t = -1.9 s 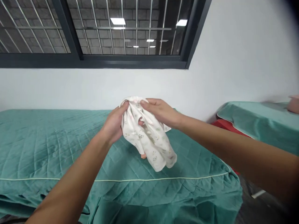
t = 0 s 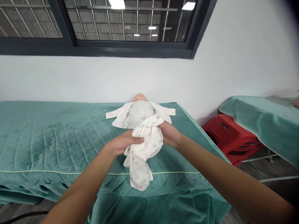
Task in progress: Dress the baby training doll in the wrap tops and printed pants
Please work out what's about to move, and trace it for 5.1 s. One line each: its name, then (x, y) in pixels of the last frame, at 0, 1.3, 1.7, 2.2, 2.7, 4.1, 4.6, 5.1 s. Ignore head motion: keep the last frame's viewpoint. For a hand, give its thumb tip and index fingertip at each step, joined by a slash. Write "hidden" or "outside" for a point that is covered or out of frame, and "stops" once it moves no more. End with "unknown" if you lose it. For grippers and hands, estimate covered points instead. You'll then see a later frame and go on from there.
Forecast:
white printed baby pants: (145, 147) (147, 160) (148, 150) (147, 137) (144, 135) (146, 133) (143, 132) (143, 132)
left hand: (145, 138)/(149, 133) (156, 142)/(156, 143) (155, 129)/(157, 129) (155, 115)/(152, 119) (141, 117)/(141, 117) (144, 124)/(145, 122) (137, 115)/(140, 117) (137, 118)/(138, 118)
right hand: (149, 122)/(144, 118) (155, 145)/(153, 143) (161, 136)/(158, 131) (159, 123)/(157, 121) (157, 123)/(155, 114) (144, 114)/(142, 116) (144, 117)/(140, 114) (141, 122)/(136, 119)

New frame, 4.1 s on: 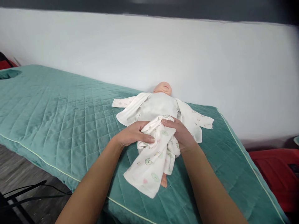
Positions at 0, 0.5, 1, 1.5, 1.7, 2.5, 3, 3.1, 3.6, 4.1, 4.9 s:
white printed baby pants: (154, 152) (151, 149) (150, 149) (154, 148) (154, 151) (155, 150) (156, 158) (156, 157) (151, 174) (148, 173) (146, 165)
left hand: (156, 139)/(158, 131) (149, 118)/(154, 121) (147, 123)/(150, 121) (149, 128)/(156, 123) (152, 135)/(155, 126) (152, 124)/(154, 123) (154, 146)/(157, 141) (152, 147)/(156, 141) (148, 189)/(155, 176) (138, 191)/(136, 182) (132, 160)/(134, 156)
right hand: (161, 120)/(157, 120) (160, 125)/(155, 117) (151, 133)/(147, 123) (155, 124)/(151, 118) (153, 126)/(150, 120) (150, 129)/(145, 122) (148, 136)/(144, 133) (147, 137)/(144, 134) (151, 147)/(149, 147) (149, 154)/(149, 152) (148, 154)/(146, 149)

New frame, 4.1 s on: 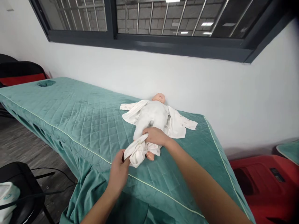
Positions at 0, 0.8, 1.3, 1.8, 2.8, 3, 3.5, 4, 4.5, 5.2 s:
white printed baby pants: (142, 149) (141, 144) (142, 138) (142, 135) (141, 138) (144, 136) (147, 136) (148, 132) stops
left hand: (133, 155)/(133, 152) (131, 140)/(133, 138) (131, 130)/(133, 127) (129, 131)/(129, 130) (124, 148)/(123, 147) (126, 132)/(126, 131) (150, 126)/(148, 126) (143, 113)/(139, 116) (143, 111)/(140, 115) (146, 111)/(144, 112)
right hand: (144, 139)/(144, 139) (142, 136)/(141, 135) (143, 130)/(141, 129) (142, 125)/(141, 126) (143, 126)/(145, 127) (148, 124)/(148, 127) (153, 118)/(154, 124) (164, 116)/(162, 118) (169, 116)/(172, 115) (158, 117)/(158, 117)

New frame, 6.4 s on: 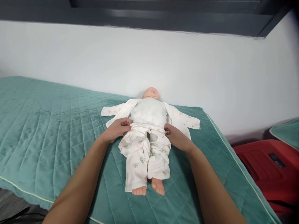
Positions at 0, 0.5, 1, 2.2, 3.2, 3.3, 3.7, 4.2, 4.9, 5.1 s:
white printed baby pants: (147, 153) (147, 154) (148, 149) (148, 152) (148, 147) stops
left hand: (133, 130)/(132, 128) (133, 129)/(134, 128) (139, 124)/(140, 124) (134, 117)/(133, 114) (143, 106)/(139, 109) (141, 107)/(139, 109) (140, 114)/(140, 113) (138, 112)/(135, 113) (138, 109)/(136, 113) (138, 109)/(136, 113)
right hand: (163, 136)/(165, 134) (164, 134)/(164, 132) (163, 130)/(159, 123) unknown

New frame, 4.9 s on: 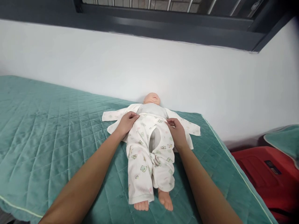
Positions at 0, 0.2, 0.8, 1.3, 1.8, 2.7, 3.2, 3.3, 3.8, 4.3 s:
left hand: (140, 115)/(138, 118) (140, 114)/(137, 119) (137, 124)/(136, 123) (137, 127)/(137, 127) (133, 131)/(136, 130) (134, 126)/(136, 126) (143, 123)/(145, 122) (144, 122)/(145, 121) stops
right hand: (166, 122)/(167, 122) (167, 123)/(168, 123) (167, 129)/(167, 131) (166, 130)/(167, 134) (165, 133)/(166, 134) (166, 129)/(165, 131) (166, 127)/(162, 124) (165, 126)/(161, 123) (163, 126)/(160, 121) (162, 125)/(160, 119)

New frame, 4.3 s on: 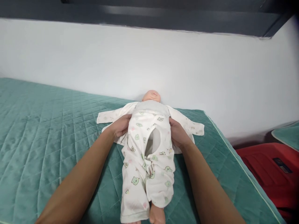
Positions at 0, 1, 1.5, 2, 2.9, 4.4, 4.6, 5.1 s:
right hand: (161, 125)/(158, 119) (161, 126)/(158, 120) (161, 126)/(158, 121) (163, 123)/(160, 122) (162, 120)/(162, 118) (163, 112)/(164, 112) (163, 116)/(164, 115) (162, 118)/(163, 121)

